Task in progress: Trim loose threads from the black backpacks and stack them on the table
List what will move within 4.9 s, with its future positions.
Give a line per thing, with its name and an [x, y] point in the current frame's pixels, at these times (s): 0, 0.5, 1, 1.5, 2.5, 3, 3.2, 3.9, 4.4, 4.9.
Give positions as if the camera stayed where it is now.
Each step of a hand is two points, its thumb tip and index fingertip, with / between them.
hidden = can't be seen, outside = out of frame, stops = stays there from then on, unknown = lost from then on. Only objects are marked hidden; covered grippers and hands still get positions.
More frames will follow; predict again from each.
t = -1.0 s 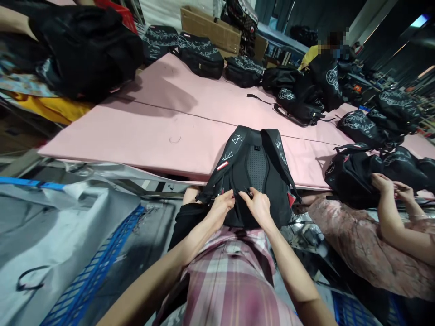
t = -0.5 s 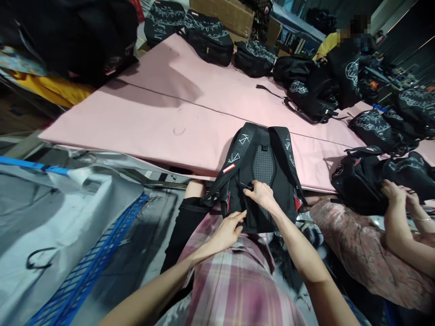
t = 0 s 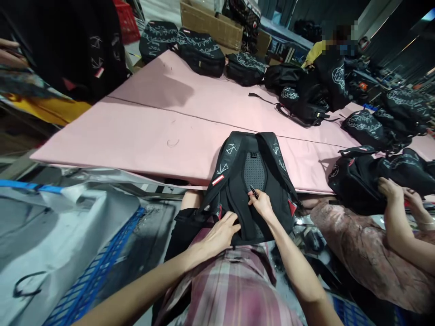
small thread snips: [254, 191] [250, 192] [270, 182] [272, 140] [268, 179] [269, 177] [271, 164] [270, 151] [269, 143] [264, 190]
right hand: [251, 195]/[248, 194] [249, 197]/[246, 194] [264, 178]/[257, 183] [271, 142]/[268, 146] [269, 173]/[267, 174] [268, 171]/[267, 173] [269, 162]/[266, 156] [258, 156]/[259, 157] [266, 144]/[264, 142] [266, 185]/[260, 185]

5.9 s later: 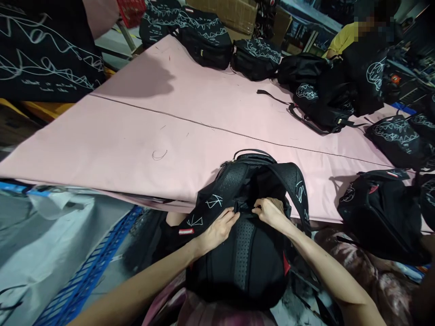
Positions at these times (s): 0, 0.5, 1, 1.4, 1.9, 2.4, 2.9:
left hand: [229, 222]/[242, 215] [230, 221]/[242, 214] [232, 220]/[242, 213] [233, 215]/[242, 210] [248, 204]/[247, 207] [245, 198]/[245, 201] [243, 197]/[242, 204]
right hand: [254, 209]/[255, 209] [257, 206]/[256, 204] [254, 204]/[253, 202] [252, 200]/[252, 200] [258, 195]/[257, 194] [258, 202]/[257, 202] [264, 189]/[262, 188]

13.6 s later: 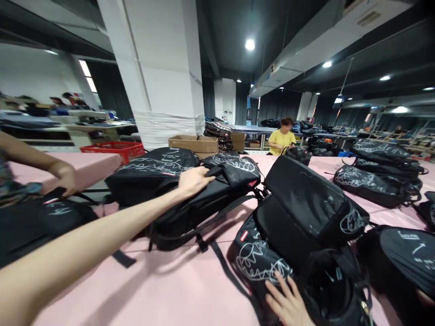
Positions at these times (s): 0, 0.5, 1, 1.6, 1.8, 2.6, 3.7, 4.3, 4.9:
black backpack with white scribble print: [299, 272] [290, 253] stops
black backpack with white scribble print: [207, 195] outside outside outside outside hidden outside outside outside
right hand: [278, 304]/[265, 299] outside outside unknown

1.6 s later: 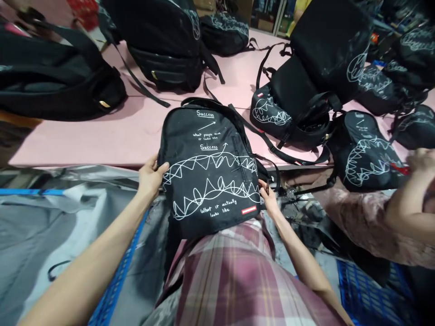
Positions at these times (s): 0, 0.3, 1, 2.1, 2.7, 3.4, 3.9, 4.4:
right hand: [262, 187]/[258, 180] [254, 174]/[249, 167] [241, 184]/[234, 188] [246, 169]/[240, 167] unknown

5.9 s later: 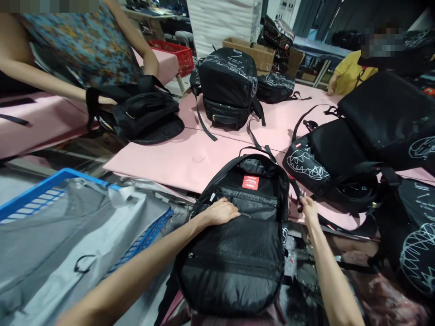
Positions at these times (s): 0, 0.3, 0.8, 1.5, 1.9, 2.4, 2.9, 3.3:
small thread snips: [300, 202] [271, 192] [239, 196] [247, 183] [248, 184] [246, 181] [243, 188] [252, 200]
right hand: [301, 194]/[299, 198] [276, 191]/[271, 189] [239, 199]/[237, 195] [252, 186]/[249, 185] [253, 185]/[251, 184] [251, 185]/[249, 184] [243, 194]/[244, 185] [251, 202]/[253, 202]

